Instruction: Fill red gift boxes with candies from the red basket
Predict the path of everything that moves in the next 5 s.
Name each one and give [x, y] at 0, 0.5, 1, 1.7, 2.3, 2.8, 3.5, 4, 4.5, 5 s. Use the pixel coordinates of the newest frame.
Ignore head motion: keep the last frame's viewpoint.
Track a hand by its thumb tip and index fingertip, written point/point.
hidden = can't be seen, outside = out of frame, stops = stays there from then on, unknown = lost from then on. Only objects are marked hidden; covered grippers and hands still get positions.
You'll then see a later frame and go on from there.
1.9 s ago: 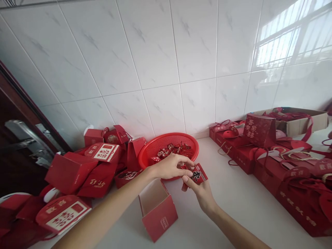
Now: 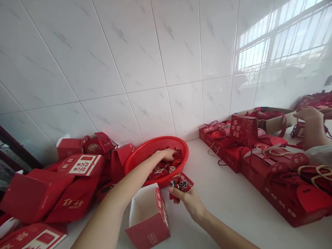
bunch of red-wrapped candies: [181, 185] [182, 185] [183, 182] [184, 180] [189, 173] stops
right hand: [168, 187]/[174, 189] [169, 186]/[175, 189] [170, 184]/[176, 186] [172, 183]/[176, 185] [181, 175]/[179, 168] [181, 173]/[183, 170] [179, 176]/[180, 173] stops

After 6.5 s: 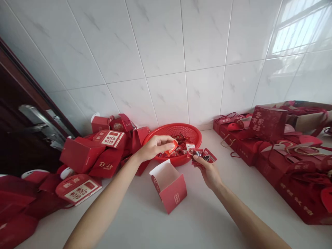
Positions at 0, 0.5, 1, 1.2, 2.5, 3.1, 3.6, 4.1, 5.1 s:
red gift box with white double-happiness label: [169, 186] [169, 186] [169, 191] [170, 190] [168, 191] [171, 198] [173, 197] [173, 197] [176, 197]
bunch of red-wrapped candies: [202, 156] [197, 158] [166, 167] [168, 166] [161, 188] hidden hidden hidden hidden
left hand: [176, 145]/[177, 146] [160, 173]/[163, 174] [158, 178]/[164, 163] [156, 179]/[160, 162] [157, 178]/[160, 163] [160, 183]/[166, 178] [169, 191]/[170, 176] [176, 190]/[172, 173] [173, 187]/[172, 176]
right hand: [194, 155]/[194, 154] [188, 160]/[189, 156] [161, 180]/[158, 174] [166, 177]/[166, 174] [165, 174]/[162, 169] [179, 174]/[173, 166] [181, 175]/[178, 172] [179, 180]/[173, 176] [178, 201]/[171, 177]

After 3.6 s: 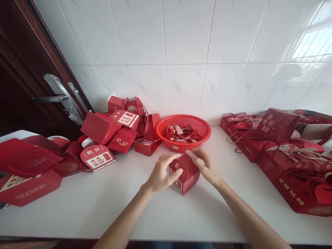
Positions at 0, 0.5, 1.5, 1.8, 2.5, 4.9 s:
red gift box with white double-happiness label: [185, 173] [186, 173] [188, 174] [188, 173] [187, 170] [314, 140]
left hand: [181, 169]/[182, 157] [187, 169]/[184, 155] [183, 166]/[183, 158] [180, 164]/[183, 159] [181, 160]/[181, 155] [185, 170]/[188, 167]
right hand: [192, 158]/[189, 155] [190, 161]/[184, 158] [188, 177]/[182, 158] [189, 176]/[183, 158] [179, 173]/[184, 154] [281, 129]/[290, 119]

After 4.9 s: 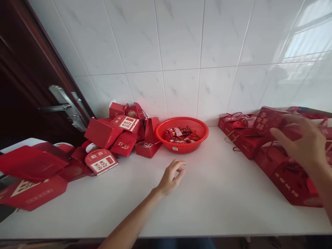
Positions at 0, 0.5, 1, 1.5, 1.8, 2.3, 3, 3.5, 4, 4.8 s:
dark red gift box with cord handle: [34, 161] [34, 161] [105, 153] [153, 147] [187, 168] [189, 166] [186, 166] [186, 170] stops
left hand: [184, 169]/[188, 166] [55, 126]/[46, 122] unknown
right hand: [271, 126]/[279, 116] [194, 184]/[188, 180] [196, 184]/[190, 183] [194, 176]/[192, 166] [194, 177]/[198, 154] [195, 172]/[197, 151] [189, 169]/[190, 156] [204, 160]/[195, 155] [200, 162]/[193, 157] [201, 155]/[192, 152]

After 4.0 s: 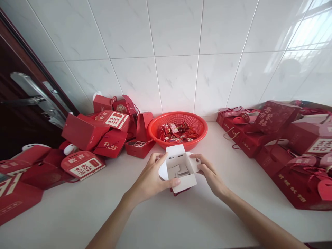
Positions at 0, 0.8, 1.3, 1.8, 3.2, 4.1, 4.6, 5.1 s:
small handful of red-wrapped candies: hidden hidden hidden hidden hidden [185, 123] [185, 128] [187, 131]
left hand: [179, 180]/[172, 153] [175, 168]/[175, 152] [180, 143]/[182, 141] unknown
right hand: [198, 165]/[190, 158] [199, 158]/[189, 153] [203, 155]/[196, 153] [197, 158]/[192, 156] [191, 160]/[188, 161] [185, 125]/[186, 123] [187, 125]/[187, 126] [186, 125]/[185, 125]

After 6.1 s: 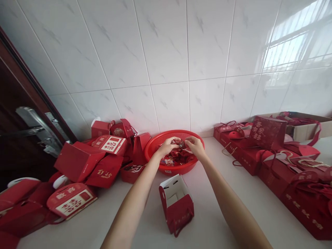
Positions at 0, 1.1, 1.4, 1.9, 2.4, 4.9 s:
small handful of red-wrapped candies: [183, 145] [187, 145] [187, 145] [184, 146] [181, 143] [192, 139]
left hand: [179, 147]/[182, 142] [178, 166]/[181, 165] [175, 167]/[177, 166] [181, 154]/[185, 152] [182, 143]/[180, 140] unknown
right hand: [185, 141]/[184, 141] [186, 144]/[185, 142] [186, 143]/[184, 143] [186, 143]/[185, 143] [180, 144]/[183, 142] [189, 138]/[192, 136]

